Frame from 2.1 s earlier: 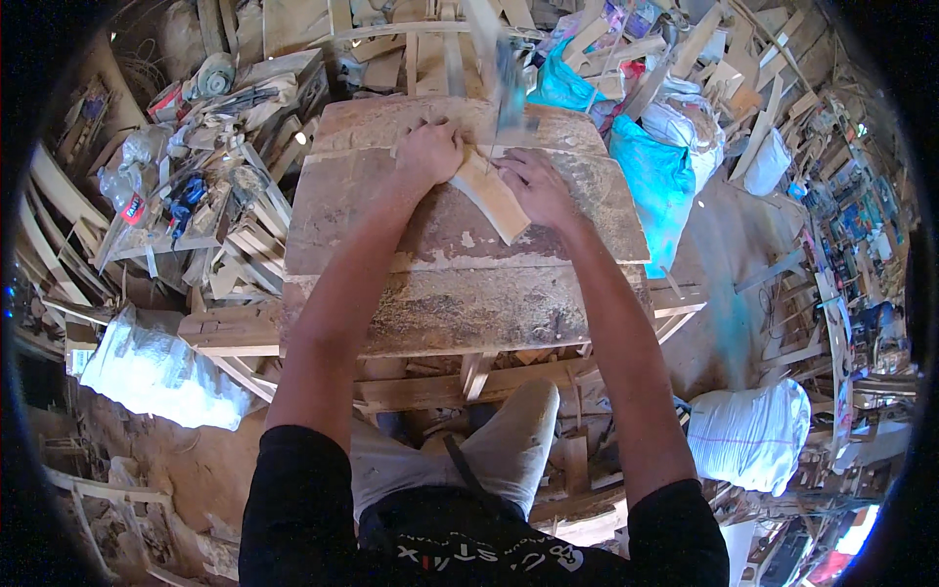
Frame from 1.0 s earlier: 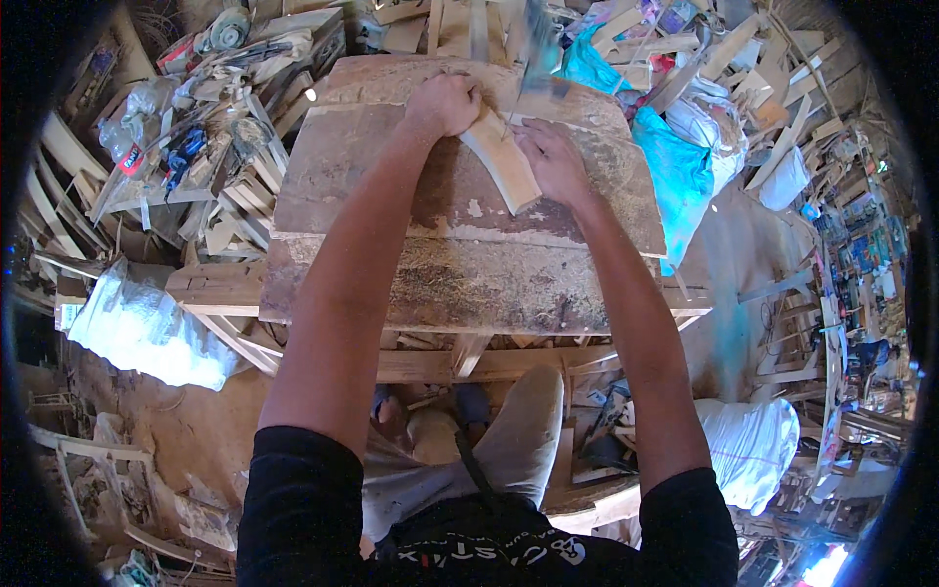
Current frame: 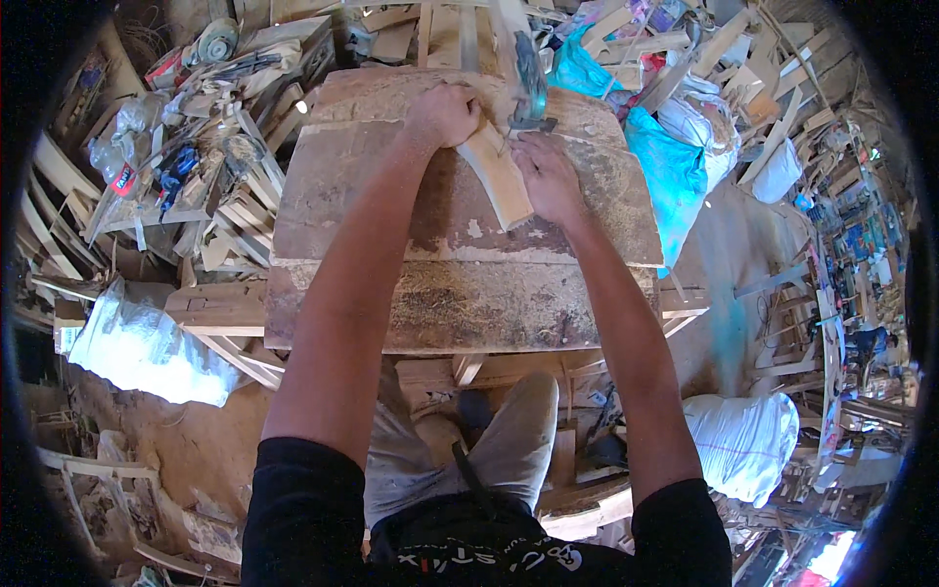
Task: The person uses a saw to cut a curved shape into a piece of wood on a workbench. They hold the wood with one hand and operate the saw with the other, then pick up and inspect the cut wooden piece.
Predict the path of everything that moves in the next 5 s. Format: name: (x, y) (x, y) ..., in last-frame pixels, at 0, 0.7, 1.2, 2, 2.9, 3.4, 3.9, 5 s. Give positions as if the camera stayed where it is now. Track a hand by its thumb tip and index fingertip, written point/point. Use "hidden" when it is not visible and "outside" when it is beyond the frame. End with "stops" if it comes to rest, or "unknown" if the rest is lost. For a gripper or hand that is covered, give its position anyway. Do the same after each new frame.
curved wooden piece: (490, 161) (494, 157) (495, 153) (495, 148) (495, 143) (490, 136) (495, 133) (498, 129)
left hand: (475, 105)/(473, 103) (484, 100)/(486, 96) (487, 98)/(490, 98) (492, 96)/(496, 97) (500, 96)/(497, 96) (474, 90)/(461, 60) (482, 111)/(465, 89) (487, 108)/(471, 88)
right hand: (518, 153)/(513, 144) (521, 151)/(518, 141) (522, 149)/(519, 142) (520, 145)/(520, 137) (522, 143)/(520, 134) (515, 143)/(516, 133) (517, 141)/(517, 126) (520, 136)/(518, 124)

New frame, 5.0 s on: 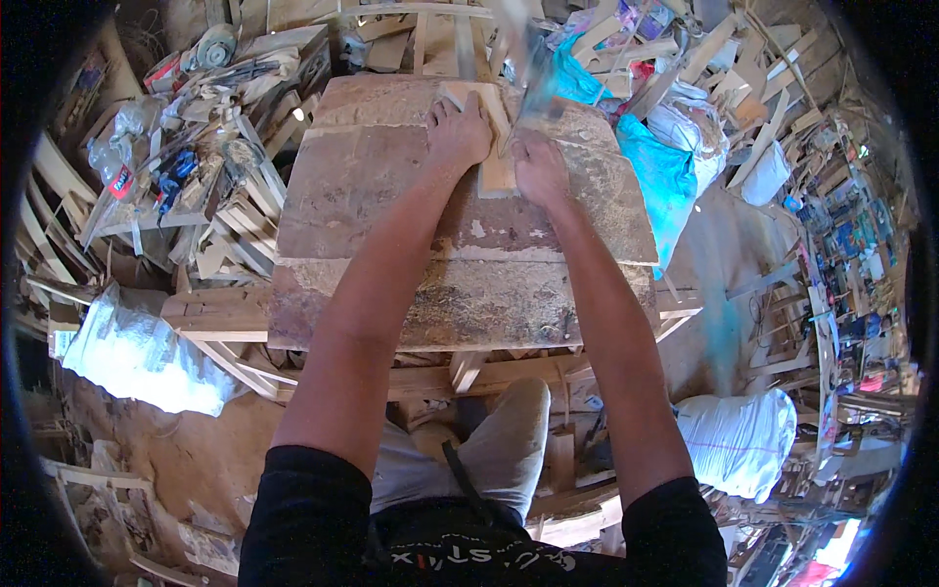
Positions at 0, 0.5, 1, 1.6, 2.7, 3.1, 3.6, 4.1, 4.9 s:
right hand: (518, 141)/(515, 130) (520, 144)/(517, 135) (522, 142)/(520, 132) (519, 141)/(519, 128) (515, 137)/(516, 127) (516, 138)/(520, 132) (514, 131)/(518, 125) (515, 130)/(516, 119) (504, 122)/(509, 112)

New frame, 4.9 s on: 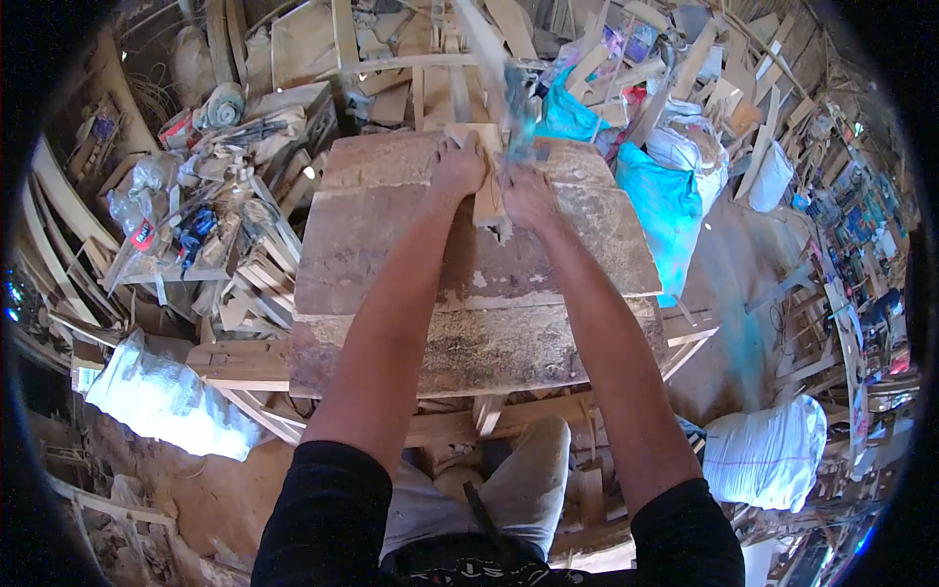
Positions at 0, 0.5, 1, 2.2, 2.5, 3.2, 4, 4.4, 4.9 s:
curved wooden piece: (489, 172) (483, 170) (484, 172) (432, 194) (416, 215) (431, 268) (431, 229) (433, 225) (435, 221)
thin wooden offcut strip: hidden hidden (500, 201) (579, 484) hidden hidden hidden hidden hidden
left hand: (482, 150)/(472, 134) (480, 150)/(471, 132) (485, 145)/(477, 127) (398, 223)/(397, 197) (364, 249)/(371, 222) (385, 288)/(380, 258) (396, 244)/(381, 220) (398, 240)/(384, 215) (398, 234)/(385, 211)
right hand: (499, 171)/(503, 160) (499, 167)/(496, 154) (499, 175)/(502, 156) (575, 498)/(579, 493) (627, 394)/(641, 388) (419, 332)/(429, 322) (403, 206)/(415, 183) (404, 204)/(415, 179) (404, 200)/(416, 173)

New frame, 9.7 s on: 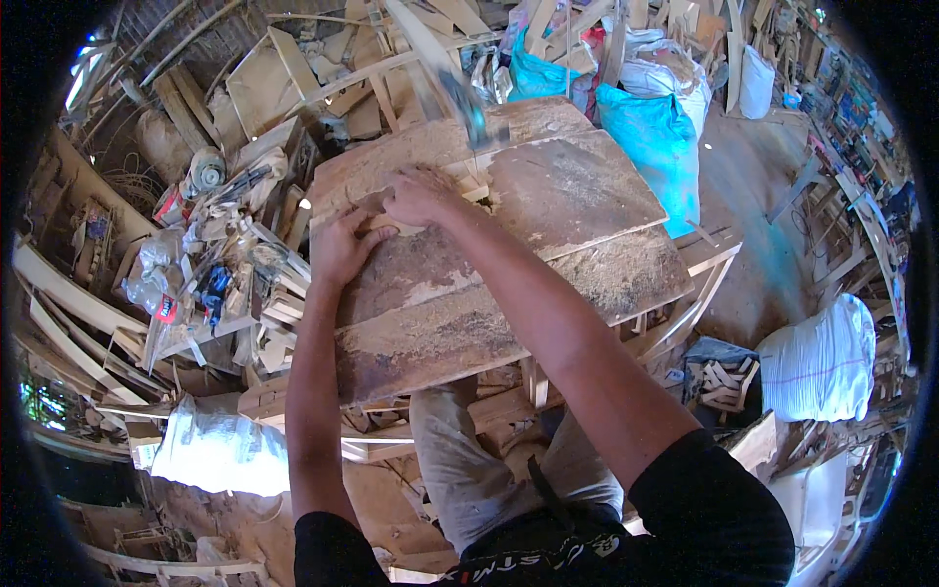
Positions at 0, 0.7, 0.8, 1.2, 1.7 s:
curved wooden piece: (420, 207) (413, 204) (417, 198) (423, 238) (431, 231)
left hand: (391, 233)/(372, 216) (387, 231)/(368, 215) (392, 224)/(373, 208) (382, 269)/(370, 236) (396, 263)/(381, 242)
right hand: (391, 199)/(391, 174) (385, 197)/(384, 174) (394, 188)/(389, 164) (441, 330)/(420, 306) (395, 213)/(396, 196)

